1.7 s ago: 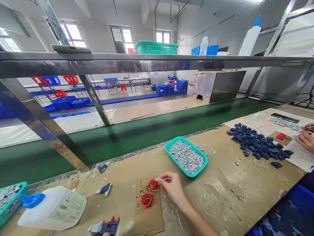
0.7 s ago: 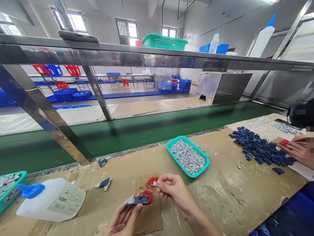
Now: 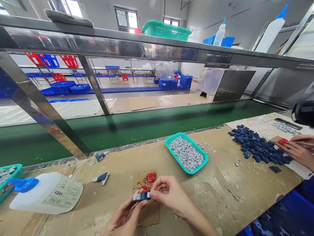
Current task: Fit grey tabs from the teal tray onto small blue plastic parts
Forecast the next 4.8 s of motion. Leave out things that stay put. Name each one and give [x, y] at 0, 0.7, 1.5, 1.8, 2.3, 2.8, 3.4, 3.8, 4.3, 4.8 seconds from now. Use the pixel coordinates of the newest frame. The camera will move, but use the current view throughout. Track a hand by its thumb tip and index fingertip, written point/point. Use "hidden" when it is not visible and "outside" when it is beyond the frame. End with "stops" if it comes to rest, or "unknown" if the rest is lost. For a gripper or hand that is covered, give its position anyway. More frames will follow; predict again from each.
blue plastic part with grey tip: [141, 196] [157, 178] [124, 148] [128, 136] [82, 144] [82, 144] [82, 144] [82, 144] [82, 144] hidden
blue plastic part with grey tip: [102, 178] [102, 178] [102, 178] [102, 178] [102, 178] [102, 178] [114, 163] [123, 153] [125, 152] [122, 162]
small grey tab: [149, 195] [149, 185] hidden hidden hidden hidden hidden hidden hidden hidden
left hand: [145, 201]/[137, 195] [151, 190]/[145, 177] [123, 155]/[125, 148] [125, 140]/[127, 133] [125, 154]/[129, 151] [124, 156]/[129, 154] unknown
right hand: [147, 194]/[152, 193] [153, 180]/[149, 188] [195, 164]/[195, 161] [192, 163]/[190, 159] [185, 161]/[184, 162] [185, 159]/[185, 162] [182, 161]/[182, 160] [183, 160]/[182, 160] [184, 160]/[184, 162] [185, 150]/[185, 149]

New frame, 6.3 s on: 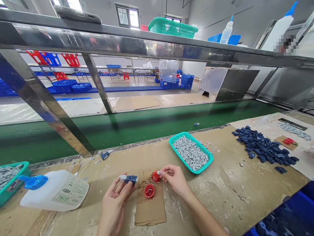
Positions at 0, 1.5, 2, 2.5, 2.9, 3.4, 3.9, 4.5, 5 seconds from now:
blue plastic part with grey tip: [130, 178] [151, 175] [148, 173] [145, 172] [138, 149] [136, 137] stops
blue plastic part with grey tip: [196, 125] [196, 125] [196, 125] [196, 125] [196, 125] [196, 125] [162, 129] [178, 155] [152, 199]
small grey tab: [158, 172] [146, 181] hidden hidden hidden hidden hidden hidden hidden
small grey tab: hidden hidden hidden hidden [169, 165] [161, 171] [158, 172] [164, 171] [159, 184]
left hand: [133, 183]/[126, 172] [150, 185]/[145, 168] unknown
right hand: [159, 172]/[160, 174] [146, 182]/[148, 188] [185, 142]/[185, 142] [184, 139]/[184, 141] [172, 163]/[168, 163] [161, 167]/[161, 171] [158, 169]/[160, 173] [166, 169]/[164, 173] [163, 179]/[162, 184]

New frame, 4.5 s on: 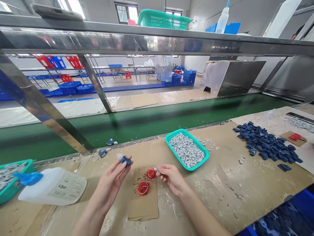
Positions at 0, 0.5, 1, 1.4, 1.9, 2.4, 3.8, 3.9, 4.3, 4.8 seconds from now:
blue plastic part with grey tip: [125, 160] [115, 204] [117, 207] [120, 209] [130, 197] [129, 139] [96, 132] stops
small grey tab: [156, 169] [147, 183] [139, 194] [142, 195] [146, 192] hidden hidden hidden hidden hidden
left hand: [126, 163]/[128, 156] [134, 197]/[124, 195] [141, 200]/[129, 202] [144, 202]/[131, 205] [145, 194]/[141, 183] [125, 146]/[124, 140] [129, 139]/[127, 138] [128, 139]/[126, 139] [125, 139]/[121, 137] [125, 137]/[120, 133]
right hand: [157, 167]/[156, 172] [149, 179]/[151, 183] [140, 189]/[145, 192] [140, 194]/[147, 194] [157, 176]/[153, 182] [184, 155]/[184, 150] [182, 150]/[184, 155] [182, 149]/[184, 156] [183, 148]/[184, 155] [184, 146]/[182, 152]

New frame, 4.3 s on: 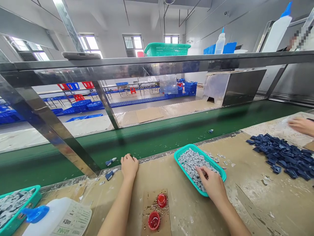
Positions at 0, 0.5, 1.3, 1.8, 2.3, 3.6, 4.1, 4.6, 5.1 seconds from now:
left hand: [134, 157]/[130, 154] [134, 154]/[129, 150] [136, 153]/[130, 144] stops

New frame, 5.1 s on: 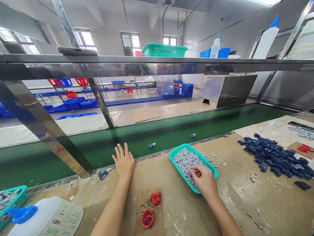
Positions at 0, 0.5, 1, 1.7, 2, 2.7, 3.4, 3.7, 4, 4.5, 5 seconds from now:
blue plastic part with grey tip: [152, 146] [152, 146] [152, 146] [133, 153] [121, 173] [118, 223] [135, 221] [143, 224] [155, 192] [133, 148] [125, 151]
blue plastic part with grey tip: [193, 136] [193, 136] [193, 136] [193, 136] [193, 136] [193, 136] [193, 136] [193, 136] [193, 136] [193, 136] [139, 149]
small grey tab: hidden hidden hidden [177, 180] [161, 193] [159, 195] [153, 212] [156, 216] hidden hidden hidden
right hand: [191, 169]/[191, 171] [191, 169]/[191, 171] [190, 169]/[191, 171] [179, 180]/[178, 178] [160, 193]/[162, 194] [158, 193]/[162, 195] [153, 212]/[157, 211] [154, 215]/[158, 211] [160, 191]/[160, 193] [182, 161]/[183, 162] [177, 169]/[176, 168]

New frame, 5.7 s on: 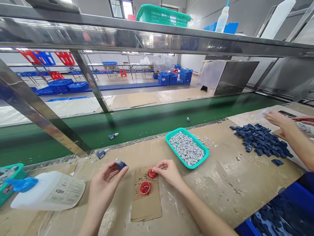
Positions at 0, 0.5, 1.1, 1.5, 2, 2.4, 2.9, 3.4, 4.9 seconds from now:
blue plastic part with grey tip: [121, 165] [135, 181] [149, 181] [162, 176] [174, 147] [149, 128] [135, 128] stops
blue plastic part with grey tip: [188, 119] [188, 119] [188, 119] [188, 119] [188, 119] [188, 119] [161, 117] [135, 133] [149, 188]
small grey tab: [153, 169] [152, 175] [153, 182] hidden hidden hidden hidden hidden hidden
small grey tab: hidden hidden hidden hidden hidden hidden [165, 155] [154, 169] [154, 189]
left hand: [127, 169]/[120, 162] [142, 187]/[133, 182] [153, 188]/[146, 184] [159, 186]/[154, 182] [153, 160]/[151, 150] [139, 133]/[140, 127] [160, 123]/[158, 121] [128, 146]/[129, 142] [153, 194]/[148, 189]
right hand: [153, 169]/[156, 170] [153, 174]/[156, 175] [152, 184]/[154, 180] [159, 182]/[159, 181] [175, 153]/[173, 154] [181, 148]/[181, 147] [165, 156]/[166, 155] [153, 168]/[155, 169] [152, 189]/[152, 184]

